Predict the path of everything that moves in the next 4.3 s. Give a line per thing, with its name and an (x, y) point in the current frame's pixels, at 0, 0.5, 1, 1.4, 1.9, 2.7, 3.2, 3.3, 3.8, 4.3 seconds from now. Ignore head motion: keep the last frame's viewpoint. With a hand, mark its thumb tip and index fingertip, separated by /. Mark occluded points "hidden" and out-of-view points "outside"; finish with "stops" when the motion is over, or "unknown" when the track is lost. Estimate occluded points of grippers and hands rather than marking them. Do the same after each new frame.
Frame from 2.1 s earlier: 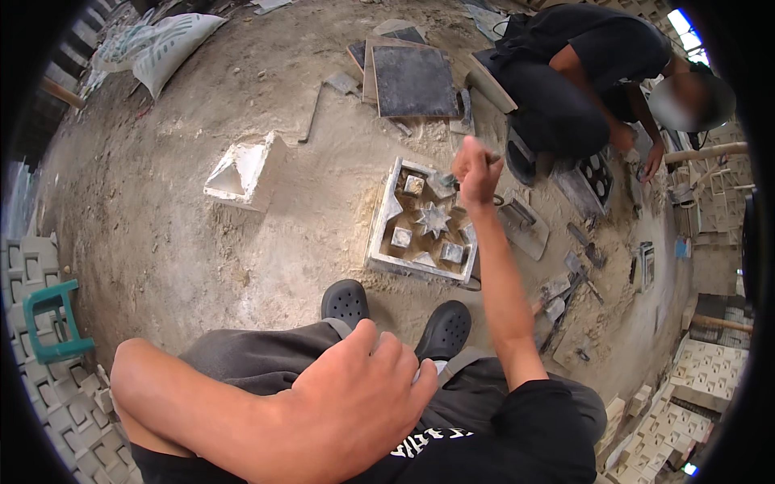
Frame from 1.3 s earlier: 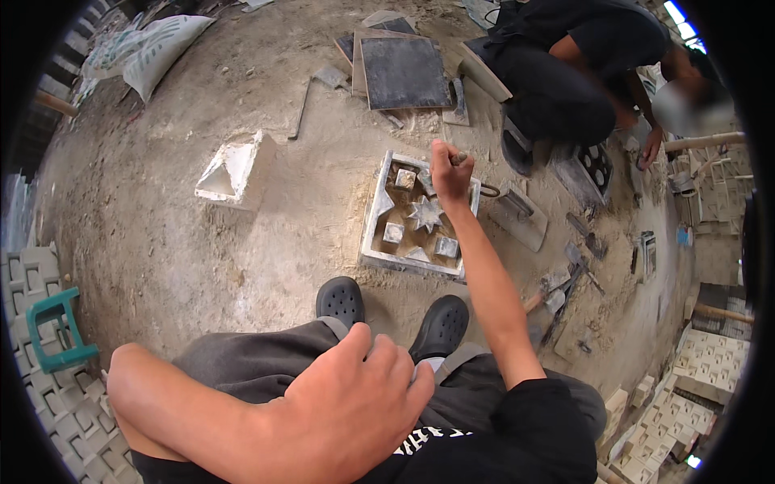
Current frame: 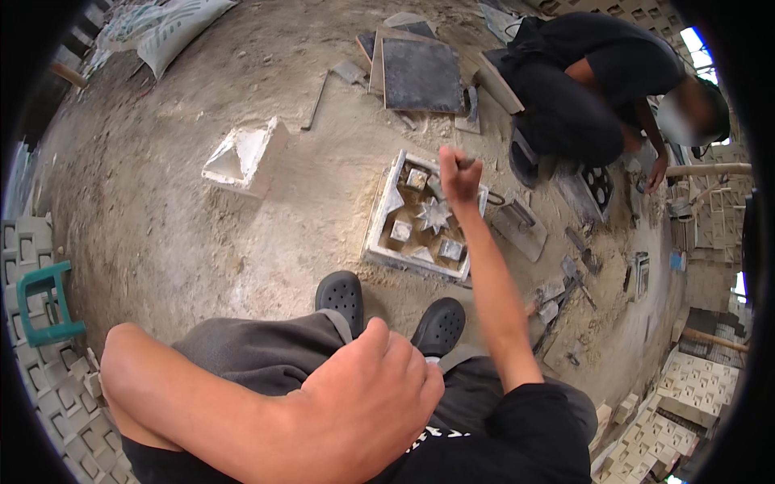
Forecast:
green-handled paintbrush: (446, 179) (448, 175) (459, 170) (441, 168) (458, 152) (437, 144) (444, 155) (429, 164) (432, 158) (430, 154)
left hand: (407, 408)/(429, 368) (399, 406)/(420, 366) (400, 406)/(416, 366) (397, 411)/(411, 368) (393, 411)/(402, 374) (385, 405)/(392, 375) (399, 406)/(409, 380) (400, 409)/(412, 383) (403, 404)/(411, 381) (384, 408)/(389, 370)
right hand: (449, 145)/(452, 168) (449, 135)/(452, 159) (462, 128)/(462, 153) (460, 126)/(453, 154) (477, 101)/(474, 142) (447, 91)/(447, 130) (451, 107)/(445, 143) (440, 116)/(438, 150) (436, 112)/(438, 141) (442, 98)/(443, 133)

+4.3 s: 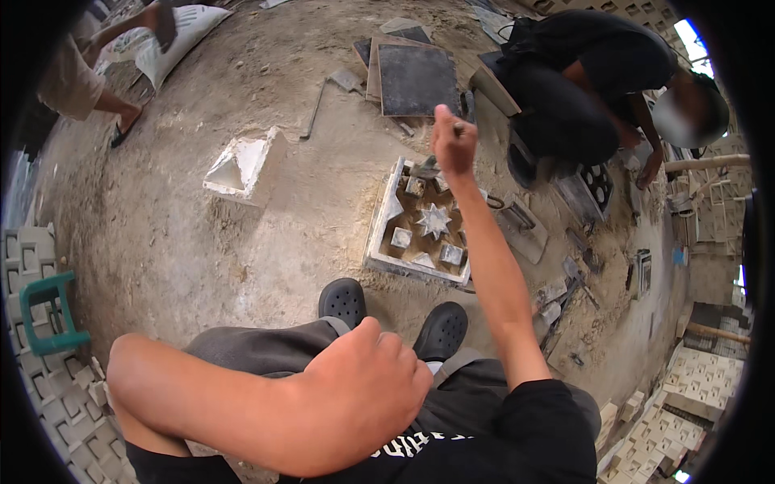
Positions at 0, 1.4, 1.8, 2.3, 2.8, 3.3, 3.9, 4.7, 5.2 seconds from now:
green-handled paintbrush: (434, 163) (438, 171) (431, 166) (441, 168) (443, 190) (424, 172) (424, 168) (425, 172) (436, 178)
left hand: (389, 414)/(395, 376) (390, 412)/(399, 367) (392, 410)/(398, 369) (396, 422)/(393, 376) (412, 424)/(407, 376) (413, 423)/(412, 372) (405, 429)/(415, 370) (408, 427)/(412, 376) (409, 437)/(418, 381)
right hand: (444, 107)/(447, 143) (457, 132)/(451, 165) (443, 120)/(446, 153) (479, 129)/(472, 162) (479, 165)/(477, 192) (436, 135)/(440, 165) (426, 125)/(423, 153) (446, 121)/(440, 153) (454, 133)/(442, 158)

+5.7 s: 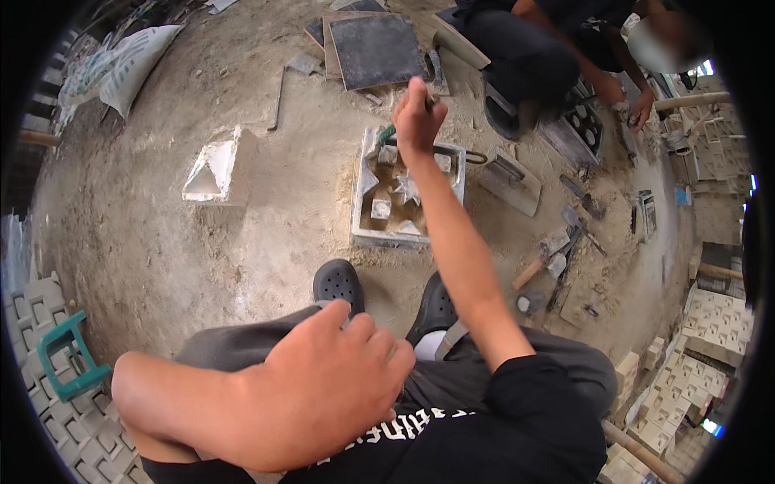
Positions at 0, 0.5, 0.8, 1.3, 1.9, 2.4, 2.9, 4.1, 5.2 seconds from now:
green-handled paintbrush: (390, 132) (377, 144) (385, 151) (390, 161) (391, 168) (399, 169) (386, 170) (390, 170) (395, 175)
left hand: (382, 419)/(380, 359) (386, 413)/(379, 363) (382, 419)/(373, 366) (383, 418)/(377, 361) (395, 425)/(405, 352) (384, 423)/(392, 356) (395, 420)/(399, 350) (383, 431)/(393, 359) (392, 429)/(401, 360)
right hand: (416, 78)/(408, 111) (381, 93)/(382, 123) (381, 103)/(397, 137) (384, 134)/(403, 158) (392, 133)/(403, 159) (397, 134)/(404, 160) (394, 126)/(397, 155) (384, 131)/(392, 158) (395, 136)/(402, 160)

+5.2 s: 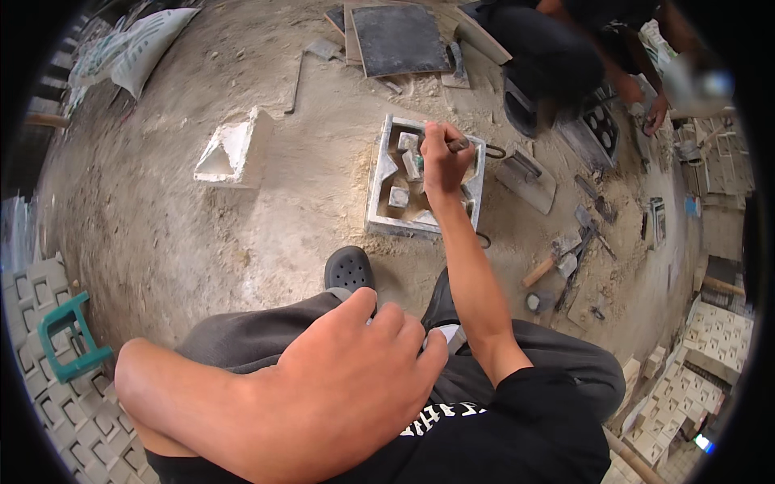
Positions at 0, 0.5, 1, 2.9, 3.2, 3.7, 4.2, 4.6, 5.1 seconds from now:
green-handled paintbrush: (420, 161) (413, 168) (411, 166) (441, 137) (435, 127) (426, 136) (422, 142) (420, 152) (416, 151)
left hand: (411, 417)/(426, 344) (405, 415)/(423, 346) (404, 416)/(424, 344) (417, 408)/(429, 333) (417, 412)/(429, 336) (410, 414)/(425, 338) (408, 413)/(426, 340) (405, 408)/(422, 345) (401, 399)/(418, 343)
right hand: (422, 122)/(428, 146) (422, 127)/(429, 154) (425, 130)/(428, 156) (455, 97)/(458, 128) (448, 83)/(448, 109) (449, 94)/(446, 120) (445, 107)/(446, 130) (429, 117)/(431, 139) (425, 109)/(431, 130)

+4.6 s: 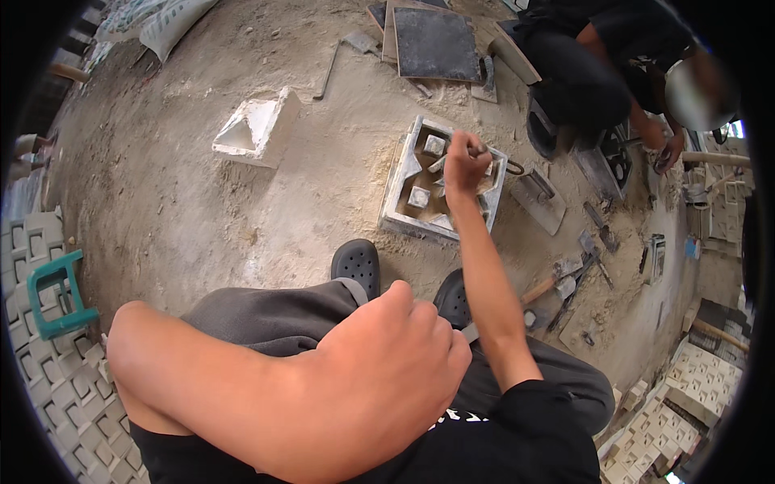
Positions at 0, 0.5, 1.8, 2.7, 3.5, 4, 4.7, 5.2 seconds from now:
green-handled paintbrush: (448, 160) (444, 158) (473, 148) (468, 131) (492, 159) (493, 172) (492, 179) (494, 196)
left hand: (421, 403)/(445, 342) (420, 393)/(443, 339) (424, 402)/(448, 331) (440, 405)/(457, 329) (445, 399)/(459, 325) (432, 391)/(445, 321) (428, 391)/(438, 315) (420, 391)/(438, 314)
right hand: (461, 127)/(460, 149) (459, 119)/(461, 141) (494, 119)/(494, 149) (495, 86)/(493, 118) (512, 132)/(506, 160) (498, 138)/(500, 164) (515, 149)/(512, 176) (517, 170)/(507, 193)

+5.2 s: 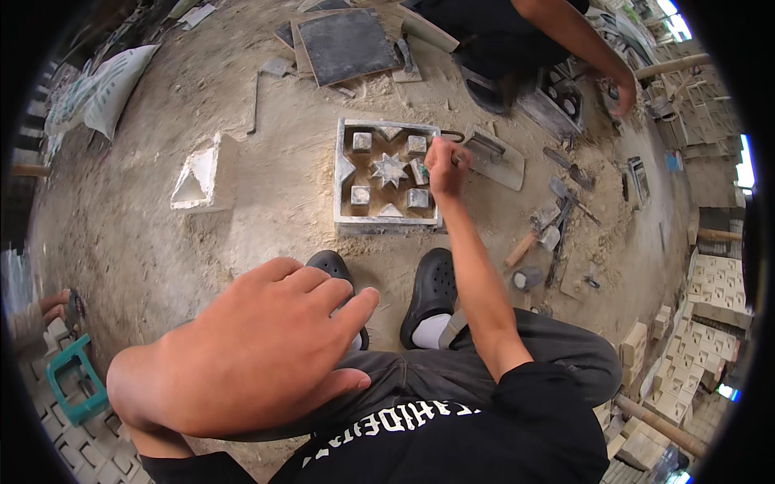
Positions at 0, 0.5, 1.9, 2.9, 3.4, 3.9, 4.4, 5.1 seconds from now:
green-handled paintbrush: (429, 169) (432, 176) (412, 195) (386, 188) (388, 198) (374, 212) (370, 207) (375, 200)
left hand: (357, 381)/(357, 301) (349, 369)/(359, 287) (313, 331)/(306, 249) (308, 306)/(299, 237) (283, 281)/(295, 227) (286, 278)/(281, 228) (288, 282)/(292, 223) (289, 259)/(276, 212)
right hand: (444, 136)/(442, 162) (430, 143)/(441, 168) (415, 162)/(416, 188) (381, 160)/(390, 181) (389, 170)/(391, 194) (370, 196)/(384, 213) (353, 198)/(370, 209) (381, 147)/(385, 182)

